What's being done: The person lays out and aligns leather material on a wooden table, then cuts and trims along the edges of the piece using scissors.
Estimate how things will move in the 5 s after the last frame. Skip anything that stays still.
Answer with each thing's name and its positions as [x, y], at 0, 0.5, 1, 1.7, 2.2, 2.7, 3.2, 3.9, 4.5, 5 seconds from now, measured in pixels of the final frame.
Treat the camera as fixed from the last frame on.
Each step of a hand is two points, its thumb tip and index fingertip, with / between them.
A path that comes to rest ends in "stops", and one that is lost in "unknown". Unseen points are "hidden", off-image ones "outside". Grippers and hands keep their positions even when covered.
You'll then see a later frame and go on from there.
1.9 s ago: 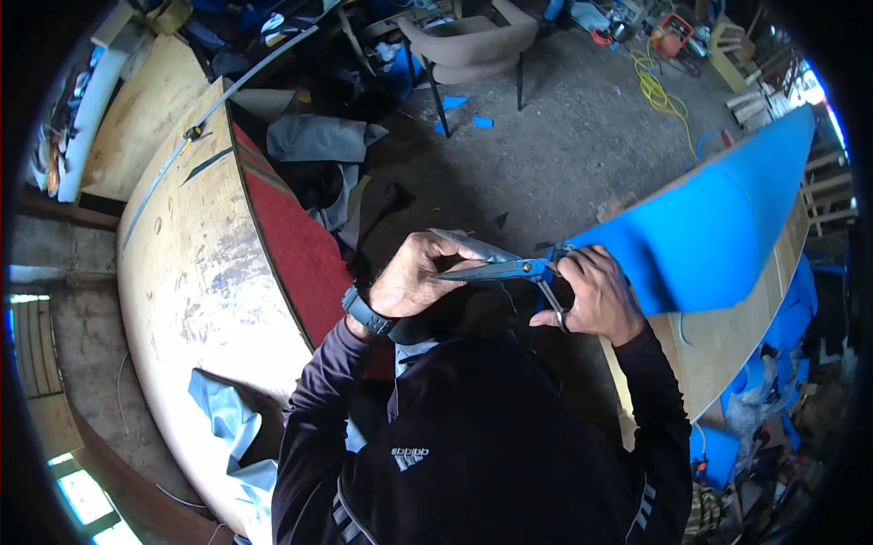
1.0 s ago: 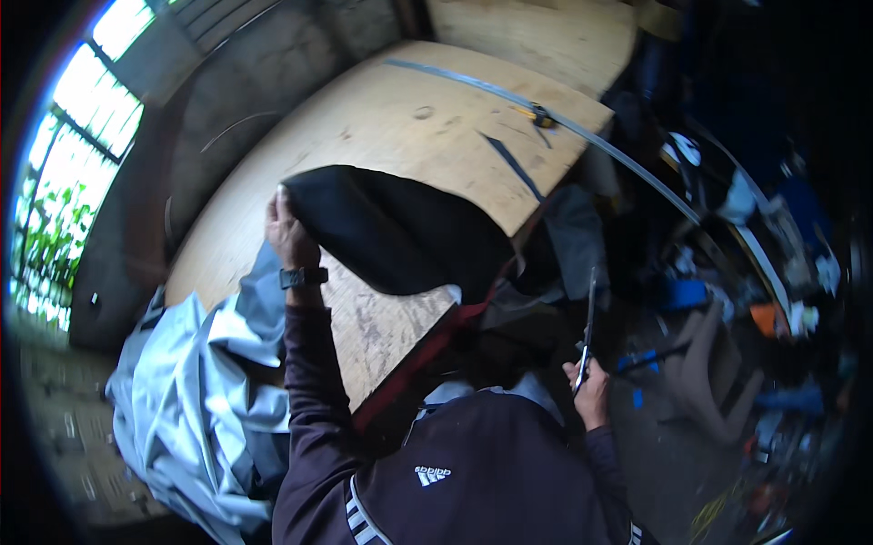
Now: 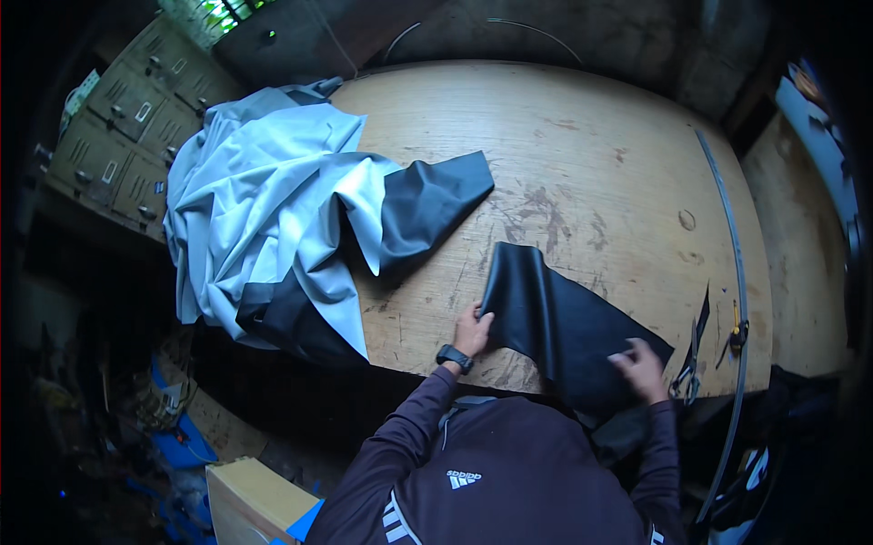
black leather panel with a rounded end: [573, 327] [602, 298] [688, 282] [720, 248] [720, 248] [720, 248] [720, 248] [720, 248] [744, 255] [739, 136]
leather sheet with pale grey backing: [409, 204] [409, 204] [420, 207] [522, 288] [503, 280] [452, 126] [516, 266] [536, 305] [477, 346] [477, 346]
left hand: [492, 314]/[487, 304] [549, 243]/[544, 239] [433, 254]/[421, 250] [438, 286]/[425, 278] [360, 250]/[354, 256] [181, 65]/[175, 60] [356, 228]/[346, 229] [355, 260]/[343, 252] [386, 266]/[361, 256] [401, 271]/[374, 254]
right hand: [616, 359]/[635, 342] [562, 344]/[572, 320] [752, 256]/[748, 264] [594, 311]/[606, 289] [652, 245]/[651, 247] [751, 178]/[749, 163] [653, 330]/[655, 329] [667, 365]/[670, 369] [682, 240]/[683, 239] unknown

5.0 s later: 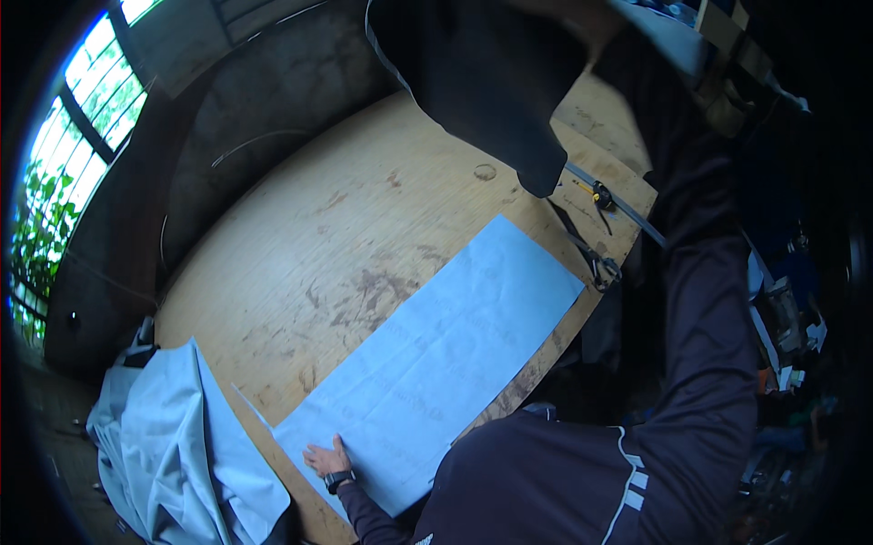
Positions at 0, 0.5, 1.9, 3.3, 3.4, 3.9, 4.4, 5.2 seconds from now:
black leather panel with a rounded end: [484, 82] [449, 259] [450, 326] [430, 344] [434, 341] [449, 332] [434, 350] [451, 369]
left hand: [337, 433]/[306, 440] [325, 444]/[311, 446] [330, 435]/[328, 438] [338, 429]/[336, 444] [337, 429]/[335, 443] [335, 432]/[333, 443] [343, 442]/[345, 452] [358, 462]/[360, 459]
right hand: outside [570, 90]/[560, 90] [539, 250]/[541, 244] [547, 244]/[553, 245] [550, 248]/[556, 249] [560, 260]/[563, 261] [573, 258]/[579, 262] [579, 275]/[584, 275]

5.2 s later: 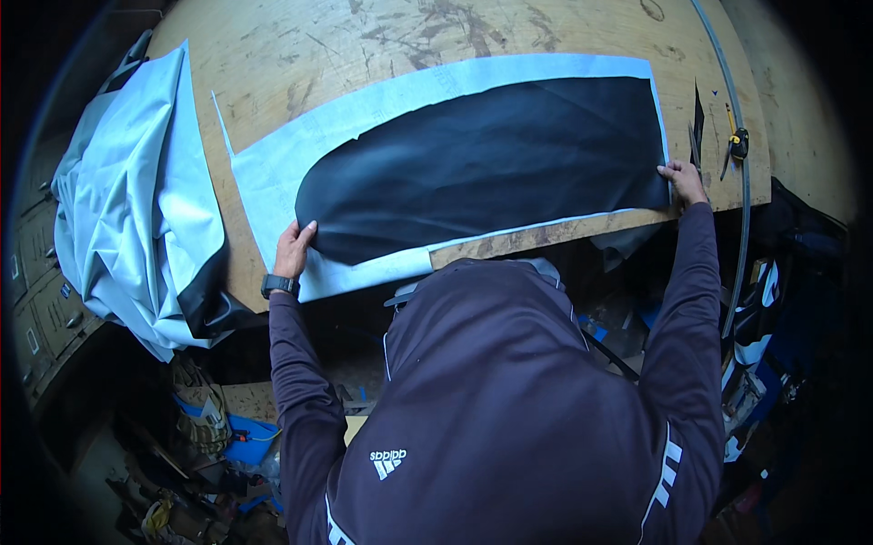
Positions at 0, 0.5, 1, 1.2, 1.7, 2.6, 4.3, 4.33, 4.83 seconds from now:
large metal scissors: [694, 155] [694, 155] [694, 155] [694, 155] [694, 155] [694, 155] [694, 155] [694, 155] [696, 177]
black leather panel with a rounded end: [484, 159] [486, 161] [505, 159] [510, 157] [502, 152] [496, 159] [501, 147] [504, 147] [479, 152]
left hand: [314, 220]/[318, 216] [319, 218]/[309, 228] [308, 229]/[289, 240] [314, 231]/[297, 238] [318, 235]/[298, 242] [336, 225]/[316, 230] [361, 233]/[340, 217] [359, 236]/[338, 220] [389, 265]/[367, 253]
right hand: [660, 170]/[663, 174] [662, 167]/[665, 172] [650, 166]/[652, 167] [654, 165]/[657, 165] [652, 169]/[656, 169] [670, 159]/[675, 164] [645, 160]/[649, 157] [649, 158]/[653, 156] [689, 190]/[692, 190]

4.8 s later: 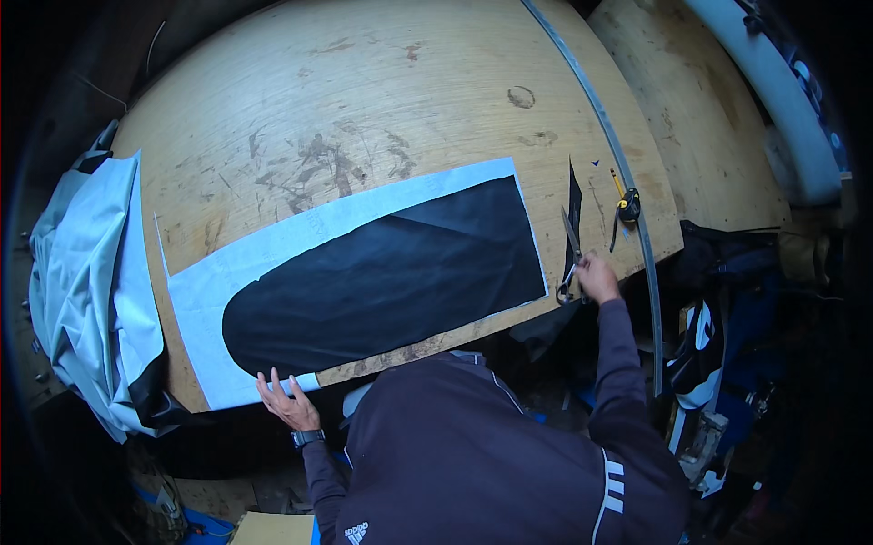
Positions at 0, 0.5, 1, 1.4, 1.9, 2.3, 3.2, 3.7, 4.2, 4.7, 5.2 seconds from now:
large metal scissors: [576, 255] [578, 252] [576, 243] [512, 289] [354, 390] [395, 357] [326, 386] [325, 385] [302, 395] [284, 406] [284, 406]
left hand: [290, 381]/[272, 370] [339, 367]/[321, 354] [366, 404]/[354, 399] [363, 355]/[358, 352] [328, 372]/[351, 356] [323, 387]/[333, 365] [330, 377]/[330, 372] [332, 381]/[332, 385] [334, 384]/[334, 387] [337, 392]/[332, 386] [321, 410]/[324, 418]
right hand: [577, 267]/[582, 265] [565, 281]/[575, 265] [581, 268]/[591, 255] [570, 229]/[563, 222] [413, 360]/[424, 343] [440, 349]/[449, 333] [375, 371]/[394, 345] [371, 372]/[394, 345] [346, 381]/[370, 353] [325, 391]/[351, 368] [326, 395]/[352, 377]

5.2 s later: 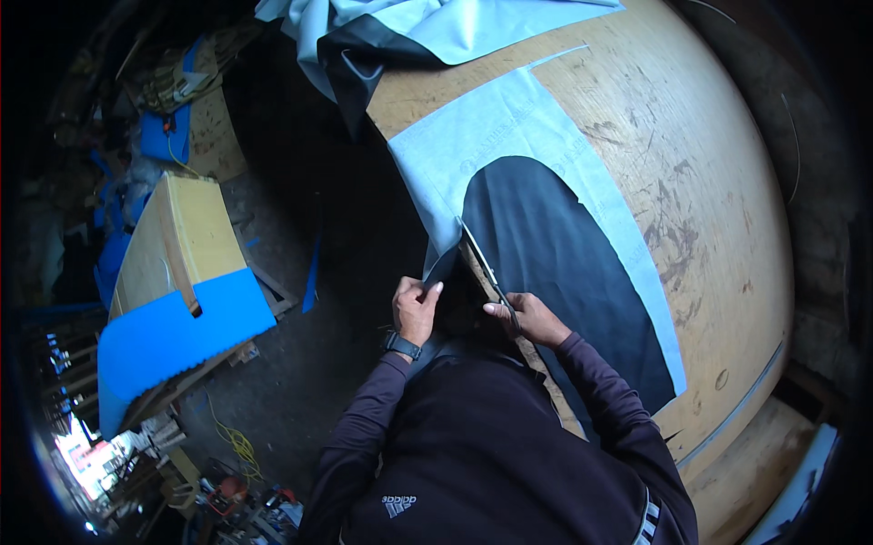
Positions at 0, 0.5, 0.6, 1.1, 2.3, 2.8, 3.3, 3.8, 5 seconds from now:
large metal scissors: [491, 279] [469, 267] [468, 267] [462, 256] [445, 231] [448, 216] [446, 217] [452, 208] [454, 198]
left hand: [442, 288]/[428, 290] [423, 280]/[422, 276] [424, 280]/[423, 276] [404, 273]/[404, 268] [417, 152]/[428, 143] [438, 134]/[453, 124] [436, 135]/[452, 124] [436, 133]/[450, 124] [465, 119]/[478, 106]
right hand: [486, 305]/[503, 323] [454, 298]/[459, 314] [451, 298]/[458, 312] [440, 288]/[447, 308] [411, 243]/[411, 264] [414, 221]/[406, 240] [411, 217]/[407, 238] [413, 210]/[406, 233] [423, 190]/[411, 216]

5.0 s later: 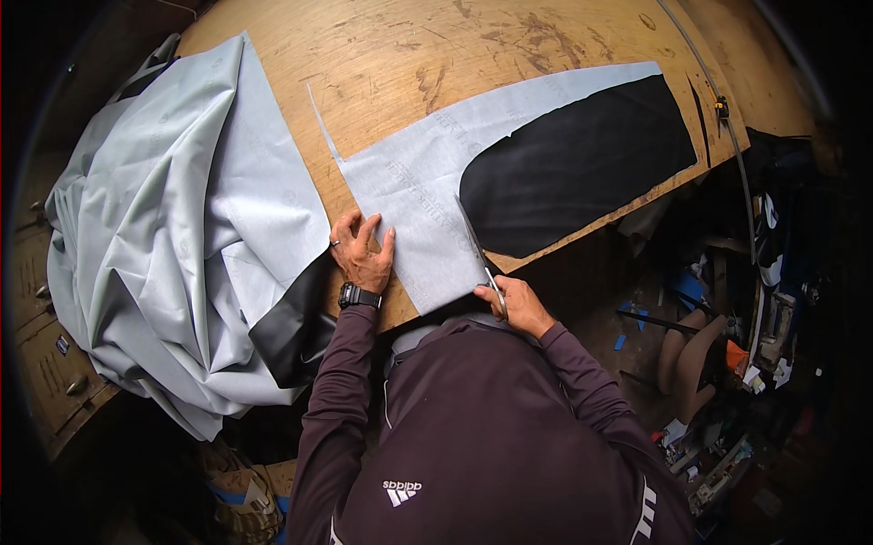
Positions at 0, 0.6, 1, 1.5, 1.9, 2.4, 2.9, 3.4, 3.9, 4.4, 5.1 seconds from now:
large metal scissors: [483, 259] [471, 248] [461, 241] [455, 232] [452, 228] [450, 220] [486, 254] [612, 210] [635, 202] [687, 174] [674, 145]
black leather panel with a rounded end: [580, 163] [580, 163] [580, 163] [580, 163] [580, 163] [580, 163] [580, 163] [580, 163] [597, 153] [607, 143] [589, 149]
leather sheet with pale grey backing: [423, 177] [427, 175] [427, 173] [431, 173] [429, 173] [428, 167] [414, 163] [394, 163] [373, 174] [389, 170] [455, 138]
left hand: [391, 234]/[378, 219] [391, 234]/[379, 220] [391, 237]/[379, 222] [393, 241]/[382, 228] [392, 243]/[384, 239] [392, 243]/[383, 242] [380, 236]/[379, 226] [385, 232]/[372, 229] [415, 229]/[346, 234] [439, 227]/[363, 236] [599, 140]/[578, 127]
right hand: [475, 290]/[494, 303] [460, 283]/[480, 301] [446, 277]/[460, 301] [432, 268]/[443, 295] [428, 257]/[433, 287] [427, 245]/[427, 274] [477, 289]/[477, 311] [603, 233]/[603, 254] [631, 221]/[627, 234] [680, 195]/[680, 210] [683, 162]/[687, 177]

